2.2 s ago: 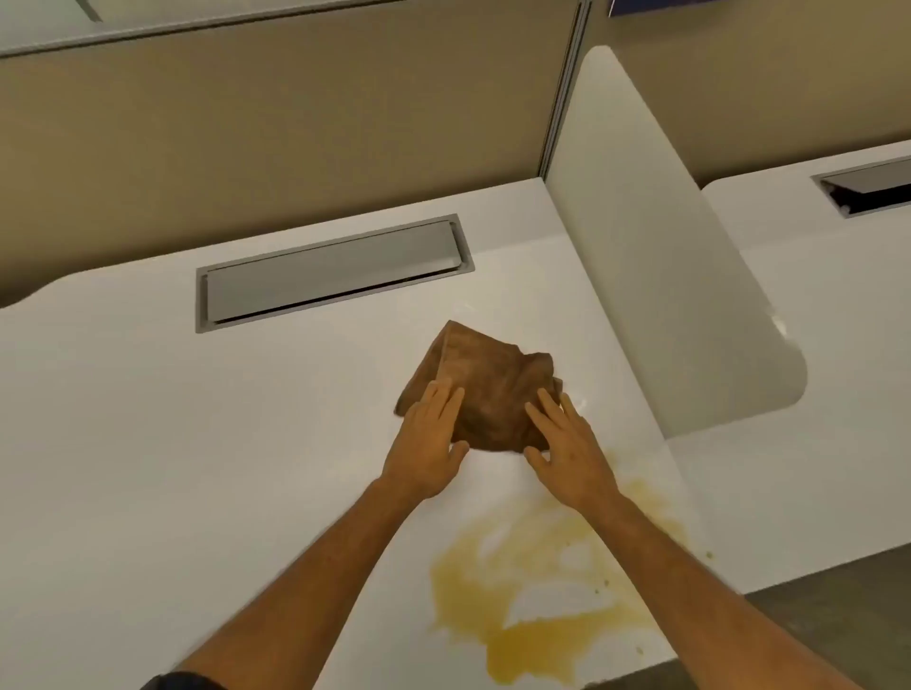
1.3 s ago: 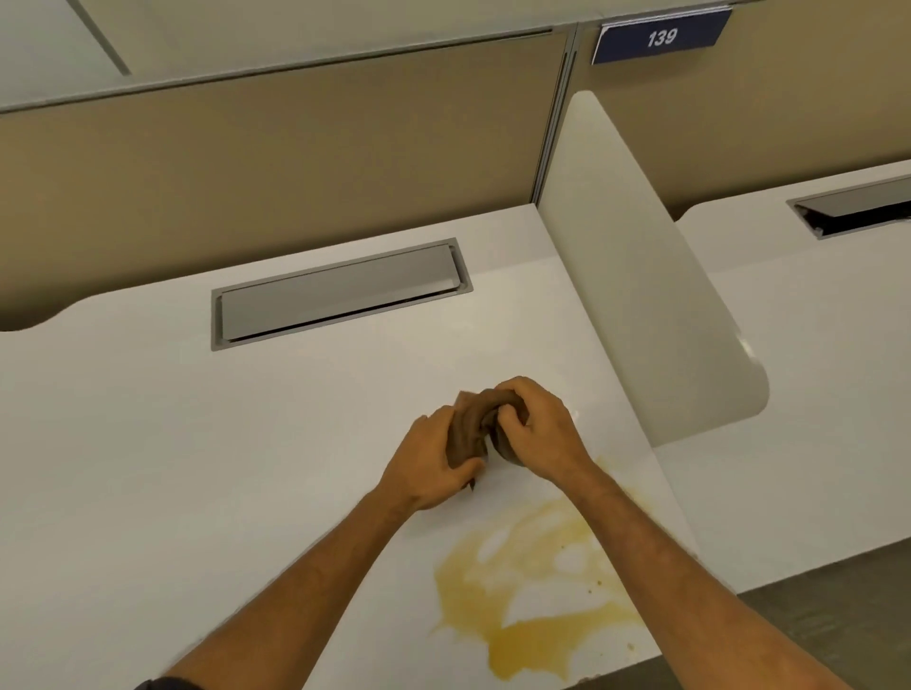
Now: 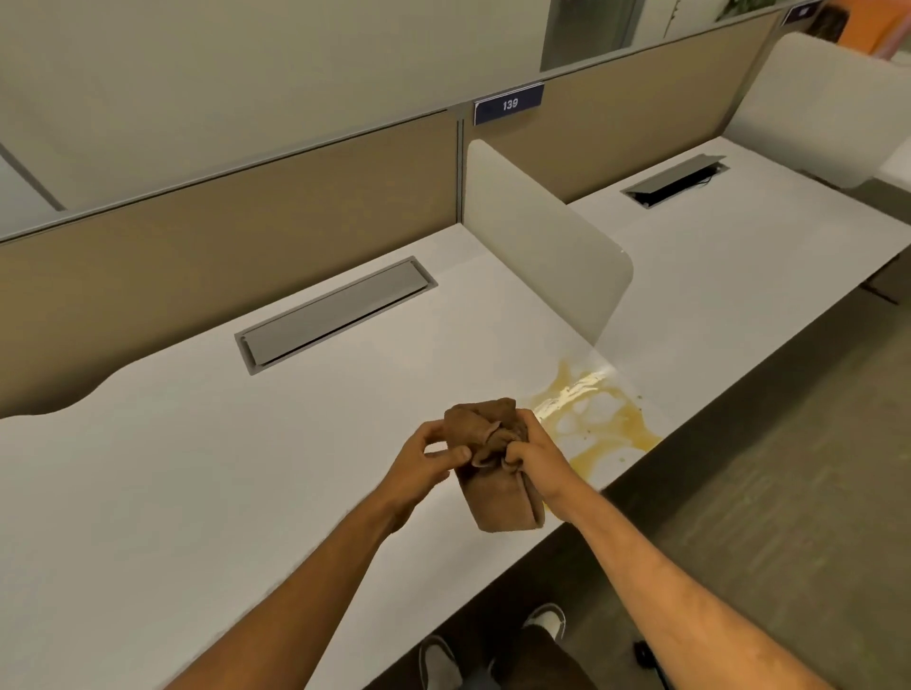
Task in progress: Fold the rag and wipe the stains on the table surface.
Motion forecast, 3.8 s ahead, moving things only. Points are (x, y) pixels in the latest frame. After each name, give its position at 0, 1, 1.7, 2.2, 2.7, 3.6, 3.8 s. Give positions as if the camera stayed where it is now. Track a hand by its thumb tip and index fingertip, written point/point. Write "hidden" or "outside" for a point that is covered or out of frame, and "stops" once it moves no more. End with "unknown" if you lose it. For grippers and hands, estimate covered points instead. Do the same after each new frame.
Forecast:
brown rag: (492, 464) (449, 496) (509, 488) (492, 464) (477, 455) (475, 442) (467, 440)
left hand: (472, 449)/(460, 425) (385, 518)/(369, 478) (458, 468)/(452, 431) (453, 466)/(452, 433) (451, 465)/(452, 431) (448, 462)/(445, 427) (442, 459)/(441, 426)
right hand: (506, 463)/(493, 423) (425, 530)/(453, 477) (492, 512)/(512, 475) (469, 478)/(490, 446) (466, 471)/(474, 445) (457, 444)/(480, 418) (452, 446)/(467, 417)

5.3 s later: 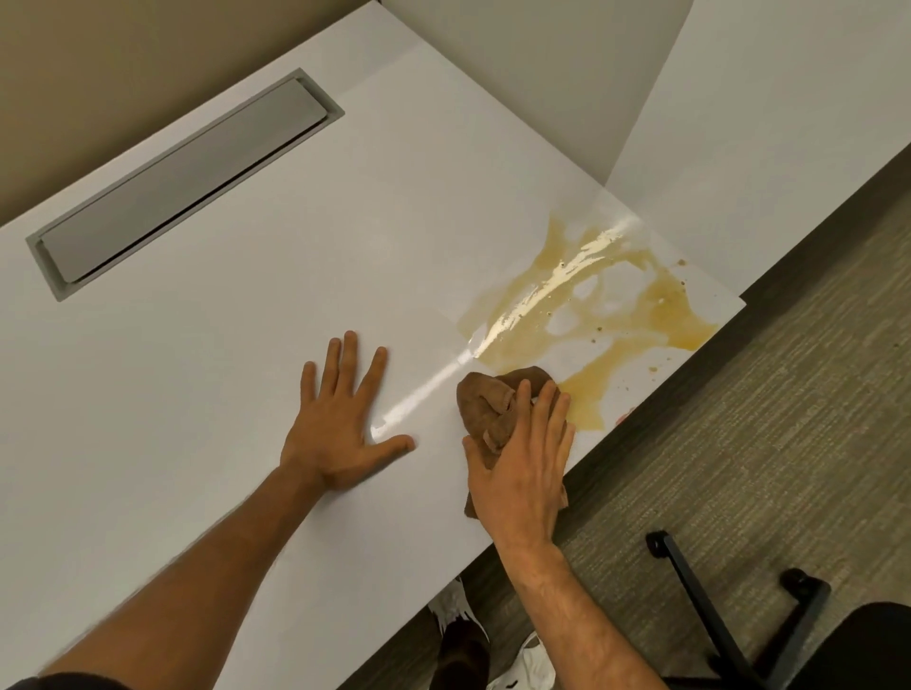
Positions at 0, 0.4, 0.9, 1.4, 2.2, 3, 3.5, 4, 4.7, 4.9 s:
brown rag: (501, 421) (451, 341) (426, 406) (513, 416) (402, 307) (470, 443) (515, 443) (571, 419) (510, 352) (489, 316)
left hand: (414, 433)/(377, 347) (415, 433)/(379, 347) (410, 426)/(360, 343) (407, 422)/(357, 343) (388, 403)/(350, 341) (394, 411)/(357, 343) (480, 399)/(457, 331) stops
right hand: (466, 431)/(534, 382) (429, 354)/(462, 298) (432, 425)/(410, 363) (494, 413)/(509, 371) (378, 337)/(387, 300) (460, 486)/(469, 431) (499, 488)/(516, 433) (553, 432)/(579, 394) (481, 370)/(513, 320) (465, 335)/(487, 285)

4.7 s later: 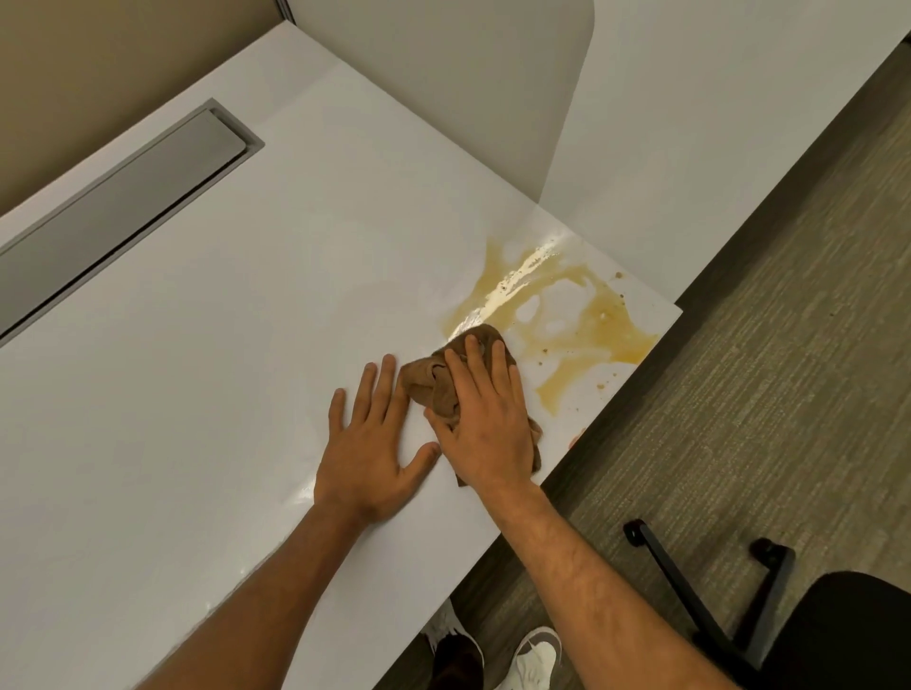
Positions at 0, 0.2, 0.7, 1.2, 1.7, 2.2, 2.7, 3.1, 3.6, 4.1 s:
brown rag: (458, 384) (434, 349) (403, 306) (491, 400) (588, 473) (552, 370) (492, 341) (481, 414) (530, 353) (468, 278)
right hand: (431, 406)/(458, 352) (411, 371)/(429, 317) (388, 335)/(396, 288) (474, 434)/(489, 379) (580, 460)/(602, 416) (516, 392)/(554, 337) (445, 370)/(473, 311) (456, 448)/(467, 393) (495, 354)/(531, 312) (440, 280)/(457, 245)

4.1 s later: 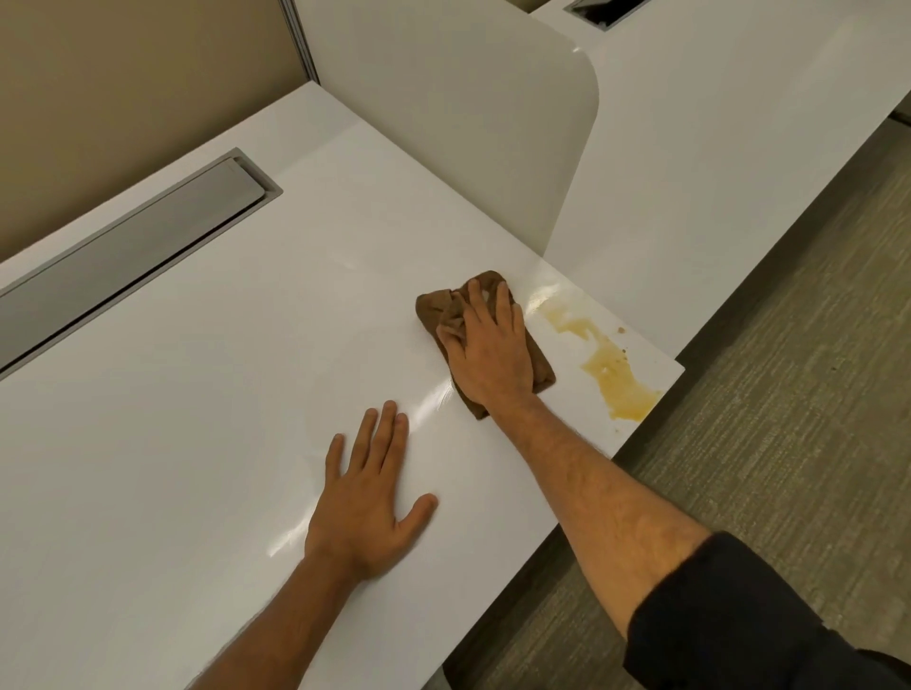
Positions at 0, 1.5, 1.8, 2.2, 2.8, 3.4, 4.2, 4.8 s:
brown rag: (473, 327) (399, 362) (442, 412) (494, 420) (401, 363) (475, 466) (594, 421) (580, 370)
left hand: (432, 488)/(399, 413) (431, 486)/(385, 410) (432, 486)/(384, 410) (434, 491)/(384, 411) (420, 486)/(366, 408) (426, 483)/(388, 411) (496, 441)/(464, 371) (497, 440)/(465, 370)
right hand: (445, 329)/(463, 295) (395, 400)/(390, 361) (437, 460)/(433, 410) (486, 447)/(503, 391) (389, 408)/(395, 363) (475, 512)/(477, 463) (541, 446)/(590, 400) (526, 387)/(582, 347)

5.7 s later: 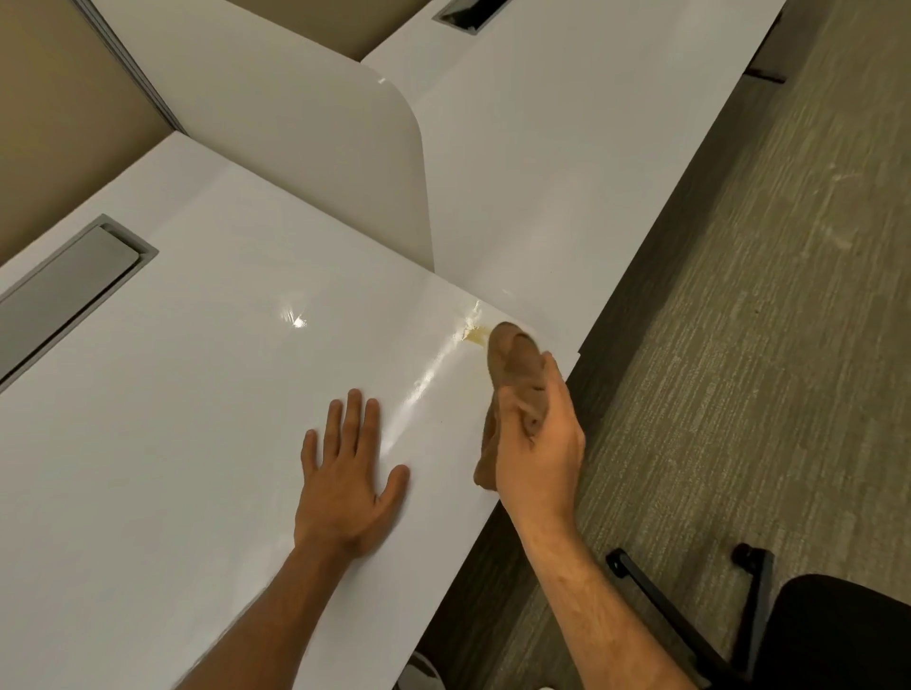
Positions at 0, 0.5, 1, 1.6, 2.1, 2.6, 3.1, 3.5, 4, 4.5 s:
brown rag: (512, 391) (494, 354) (440, 377) (439, 309) (384, 375) (467, 439) (447, 338) (334, 325) (269, 555) (411, 584)
left hand: (403, 463)/(368, 400) (403, 461)/(366, 400) (405, 463)/(368, 401) (403, 460)/(366, 399) (413, 468)/(363, 397) (281, 527)/(239, 454) (270, 555)/(232, 480) (268, 554)/(226, 478) (226, 562)/(188, 482) (239, 546)/(214, 481)
right hand: (499, 392)/(529, 358) (455, 368)/(504, 324) (430, 392)/(466, 340) (409, 326)/(437, 283) (372, 409)/(379, 368) (444, 462)/(469, 415) (415, 353)/(447, 316) (308, 355)/(322, 316) (269, 614)/(255, 556) (426, 608)/(405, 563)

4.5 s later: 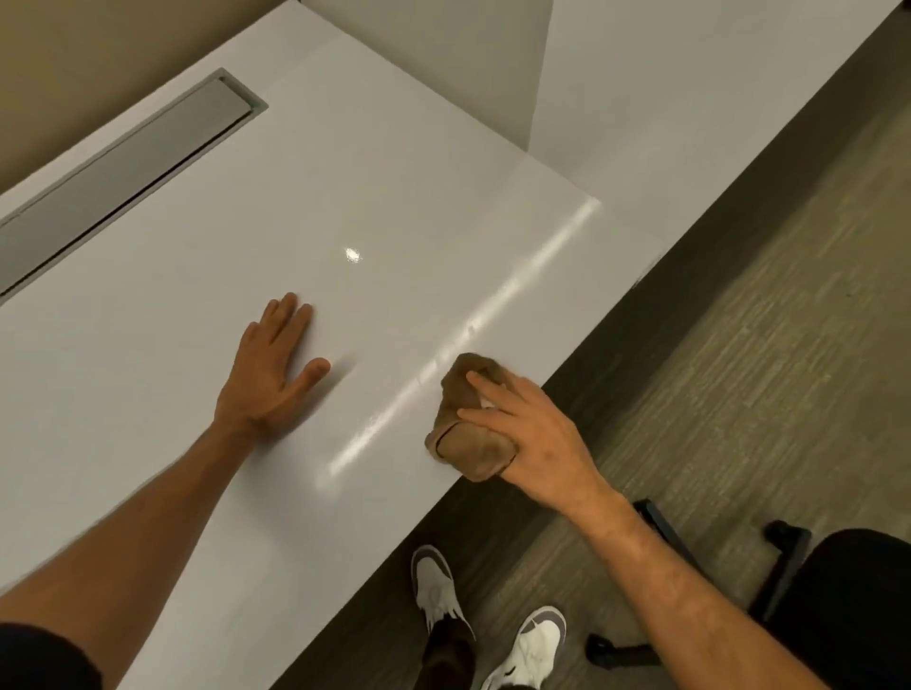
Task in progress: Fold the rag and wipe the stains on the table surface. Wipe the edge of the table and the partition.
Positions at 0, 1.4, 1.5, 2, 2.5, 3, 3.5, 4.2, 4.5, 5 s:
brown rag: (470, 420) (591, 429) (580, 422) (567, 387) (547, 445) (577, 378) (600, 356) (578, 442) (584, 364) (609, 346)
left hand: (321, 358)/(303, 306) (582, 336)/(589, 288) (583, 336)/(588, 289) (588, 339)/(591, 289) (572, 331)/(590, 288) (590, 370)/(593, 292) (585, 337)/(593, 292) (571, 332)/(590, 288) stops
right hand: (480, 443)/(467, 401) (593, 422)/(592, 409) (571, 412)/(596, 397) (550, 378)/(592, 366) (532, 430)/(568, 421) (549, 376)/(604, 361) (575, 357)/(637, 337) (560, 422)/(605, 414) (565, 355)/(592, 339) (587, 339)/(622, 323)

